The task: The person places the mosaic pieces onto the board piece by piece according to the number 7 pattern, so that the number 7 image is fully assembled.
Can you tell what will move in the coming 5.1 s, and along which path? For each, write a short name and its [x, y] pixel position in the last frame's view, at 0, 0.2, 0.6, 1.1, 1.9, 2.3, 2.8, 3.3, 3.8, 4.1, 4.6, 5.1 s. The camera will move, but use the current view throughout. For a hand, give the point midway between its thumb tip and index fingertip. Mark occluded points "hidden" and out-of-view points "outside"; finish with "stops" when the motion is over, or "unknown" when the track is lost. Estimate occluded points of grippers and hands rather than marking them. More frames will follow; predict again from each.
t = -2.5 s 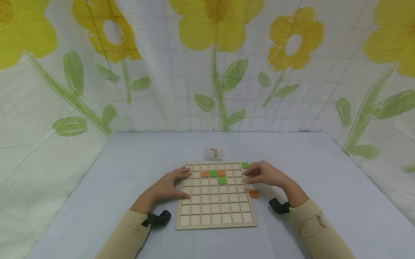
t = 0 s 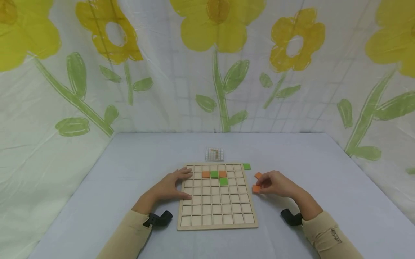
orange square mosaic tile: [256, 189] [255, 188] [253, 186] [246, 182] [231, 181] [225, 184] [224, 187] stops
right hand: [255, 190] [255, 189] [252, 186] [244, 183] [229, 182] [223, 185] [222, 188] stops

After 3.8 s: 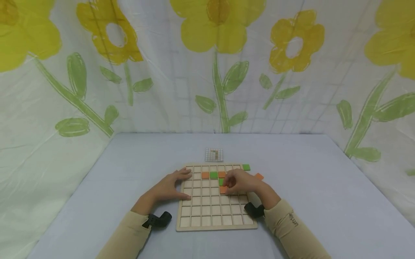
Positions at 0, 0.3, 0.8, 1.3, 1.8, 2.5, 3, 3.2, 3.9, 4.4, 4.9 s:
right hand: [221, 191] [221, 191] [222, 191] [221, 191] [226, 180] [237, 168] [242, 168] [243, 168] [245, 167] stops

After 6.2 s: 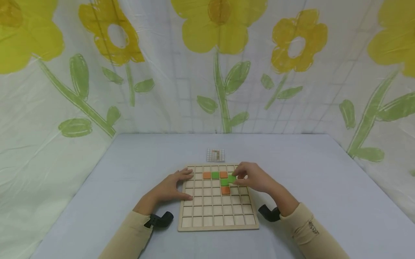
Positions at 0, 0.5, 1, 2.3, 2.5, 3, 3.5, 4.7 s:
green square mosaic tile: [231, 179] [227, 187] [228, 196] stops
right hand: [230, 181] [225, 189] [227, 197] [225, 200] [225, 200] [225, 200] [225, 200] [240, 181]

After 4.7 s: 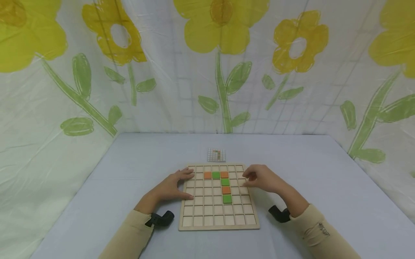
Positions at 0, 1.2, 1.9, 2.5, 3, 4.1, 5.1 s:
orange square mosaic tile: [261, 177] [261, 177] [261, 178] [260, 178] [259, 177] [246, 185] [232, 205]
right hand: [241, 181] [256, 172] [259, 177] [259, 179] [259, 178] [245, 186] [230, 207]

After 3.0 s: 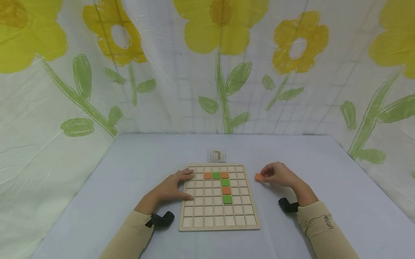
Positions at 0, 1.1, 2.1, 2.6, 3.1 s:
orange square mosaic tile: [259, 177] [246, 185] [232, 205] [230, 208] [229, 209]
right hand: [259, 179] [245, 186] [230, 207] [227, 211] [227, 213]

